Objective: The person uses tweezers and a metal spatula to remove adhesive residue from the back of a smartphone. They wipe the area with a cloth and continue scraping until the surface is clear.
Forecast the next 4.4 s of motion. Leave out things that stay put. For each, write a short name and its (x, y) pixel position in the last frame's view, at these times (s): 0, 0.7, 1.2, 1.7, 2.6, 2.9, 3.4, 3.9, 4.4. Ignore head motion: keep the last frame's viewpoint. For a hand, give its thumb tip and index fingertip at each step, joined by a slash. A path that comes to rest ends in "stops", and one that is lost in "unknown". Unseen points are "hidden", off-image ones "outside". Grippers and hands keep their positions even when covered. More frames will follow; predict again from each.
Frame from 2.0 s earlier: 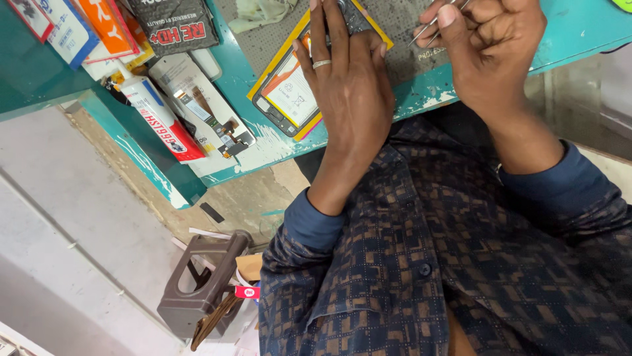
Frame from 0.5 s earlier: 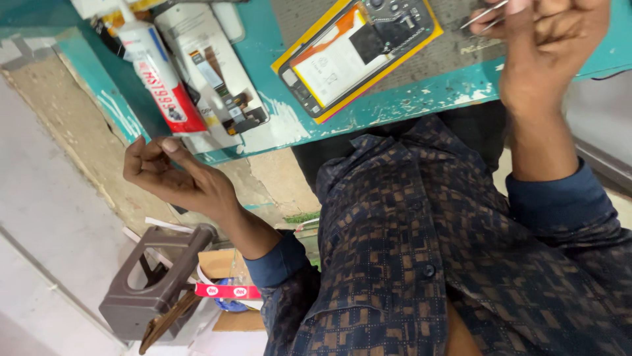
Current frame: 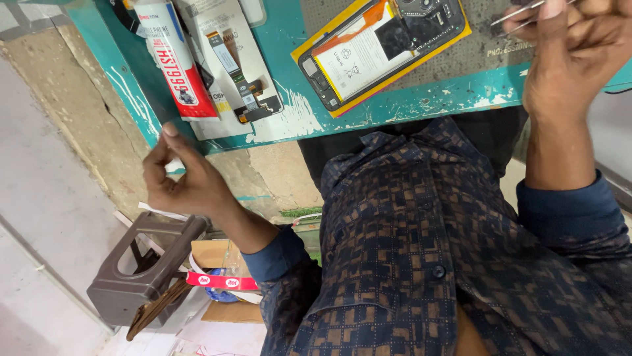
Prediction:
opened black smartphone: (380, 46) (381, 37) stops
metal tweezers: (523, 11) (585, 42) (514, 79) (506, 72) (512, 56) (528, 35) (541, 47) (552, 39) (565, 71)
left hand: (169, 128)/(170, 135) (423, 61)/(428, 8) (421, 61)/(423, 10) stops
right hand: (550, 14)/outside (510, 35)/(552, 23) (465, 58)/(494, 55) (462, 52)/(499, 49) (461, 28)/(493, 17) (474, 13)/(508, 16) (484, 15)/(513, 22) (484, 10)/(521, 11) (504, 44)/(538, 49)

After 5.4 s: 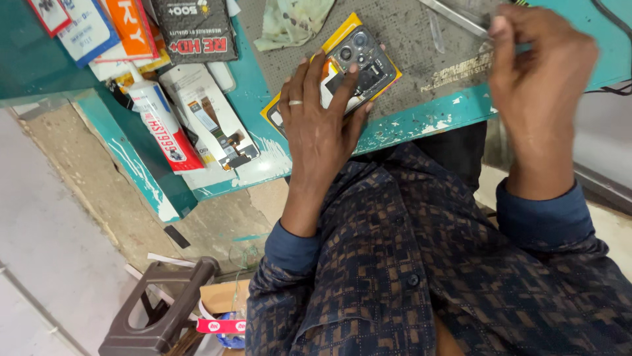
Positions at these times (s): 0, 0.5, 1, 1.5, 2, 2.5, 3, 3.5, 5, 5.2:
opened black smartphone: (333, 82) (333, 82) (334, 83) (334, 82) (334, 88) (347, 81) (353, 81) (354, 81) (353, 95) (352, 95)
metal tweezers: (459, 20) (448, 25) stops
green toothbrush: (520, 4) (545, 9) (442, 103) (526, 54) (550, 17) stops
flat yellow packet: (332, 77) (332, 77) (332, 77) (332, 77) (331, 84) (344, 79) (345, 79) (345, 81) (351, 89) (351, 89)
left hand: (369, 104)/(354, 67) (367, 104)/(350, 67) (368, 103)/(351, 67) (368, 107)/(341, 59) (324, 146)/(280, 61) (315, 118)/(270, 51) (327, 120)/(279, 63) (287, 107)/(263, 83) (367, 133)/(322, 66) (346, 139)/(300, 99)
right hand: (501, 32)/(504, 26) (548, 42)/(541, 20) (458, 117)/(426, 89) (528, 70)/(523, 54) (382, 120)/(368, 19) (380, 126)/(387, 29) (383, 129)/(405, 59) (389, 133)/(403, 55) (459, 46)/(459, 40) (447, 37)/(452, 35)

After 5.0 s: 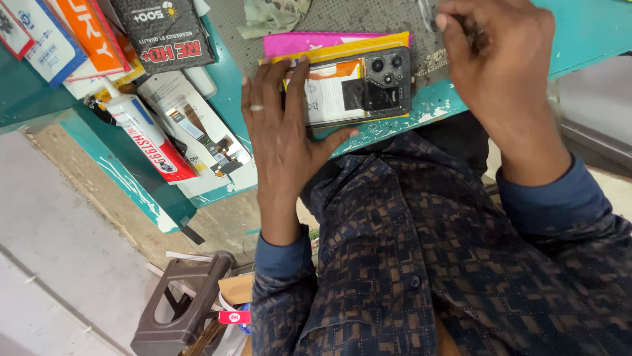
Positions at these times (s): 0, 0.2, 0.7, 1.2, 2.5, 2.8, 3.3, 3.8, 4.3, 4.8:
small metal scraper blade: (427, 12) hidden hidden hidden (388, 121) (372, 152) (373, 141) (375, 140) (410, 27) (384, 28)
left hand: (358, 130)/(301, 63) (335, 139)/(281, 102) (319, 151)/(290, 130) (325, 155)/(299, 135) (362, 143)/(374, 130) (368, 147)/(375, 133) (351, 142)/(344, 138) (357, 143)/(349, 138) (392, 124)/(351, 68) (388, 116)/(355, 66)
right hand: (451, 26)/(450, 20) (437, 17)/(441, 15) (445, 27)/(449, 29) (439, 31)/(446, 34) (387, 149)/(372, 145) (377, 179)/(366, 176) (369, 165)/(375, 139) (381, 146)/(387, 136) (415, 21)/(417, 14) (390, 25)/(395, 36)

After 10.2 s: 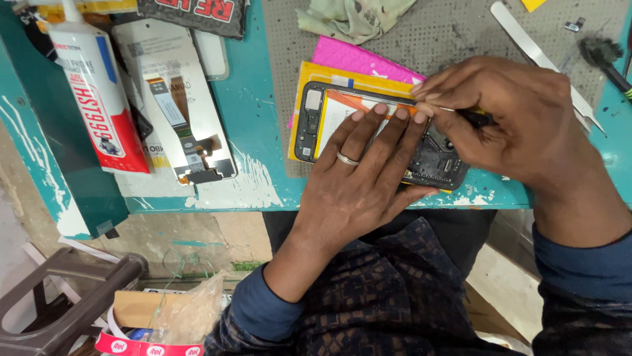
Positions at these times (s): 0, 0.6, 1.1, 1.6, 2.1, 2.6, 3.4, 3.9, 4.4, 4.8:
opened black smartphone: (383, 134) (382, 133) (382, 134) (381, 133) (381, 133) (395, 139) (405, 137) (396, 138) (396, 138) (390, 136)
small metal scraper blade: (439, 106) (436, 104) (439, 107) (429, 103) (437, 105) (504, 41) (477, 43) (479, 54) (481, 66) (482, 74)
left hand: (435, 188)/(418, 117) (435, 188)/(418, 118) (435, 190)/(419, 117) (435, 191)/(418, 118) (435, 190)/(417, 120) (397, 131)/(399, 101) (377, 110)/(392, 82) (257, 49)/(244, 56) (325, 112)/(300, 81) (453, 194)/(433, 115)
right hand: (427, 115)/(444, 106) (423, 107)/(439, 98) (421, 109)/(438, 104) (413, 107)/(432, 101) (414, 105)/(428, 99) (490, 43)/(502, 34) (487, 58)/(502, 53) (485, 66)/(502, 61) (478, 76)/(498, 71) (484, 86)/(508, 81)

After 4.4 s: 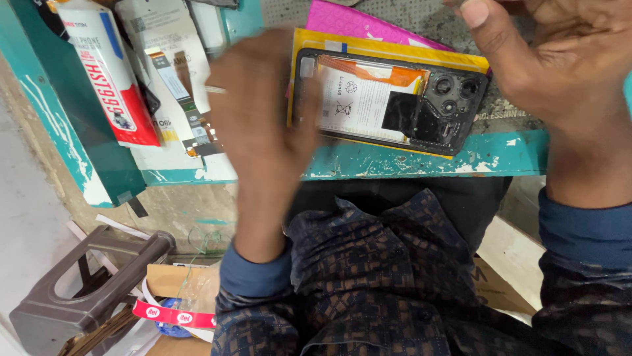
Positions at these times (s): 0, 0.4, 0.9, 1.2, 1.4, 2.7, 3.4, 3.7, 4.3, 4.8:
opened black smartphone: (389, 100) (387, 102) (384, 101) (385, 102) (388, 102) (372, 111) stops
small metal scraper blade: (477, 19) (479, 29) (483, 60) (479, 66) (488, 66) hidden hidden hidden hidden hidden
left hand: (315, 77)/(287, 45) (451, 159)/(428, 76) (448, 158)/(441, 89) (448, 158)/(439, 89) (441, 160)/(436, 92) (435, 180)/(427, 102) stops
right hand: (475, 31)/(496, 23) (482, 41)/(506, 34) (461, 61)/(490, 55) (457, 70)/(482, 60) (472, 71)/(497, 67) (513, 47)/(549, 48) (509, 49)/(538, 48) (507, 51)/(536, 47) (504, 48)/(536, 47) (499, 49)/(532, 45)

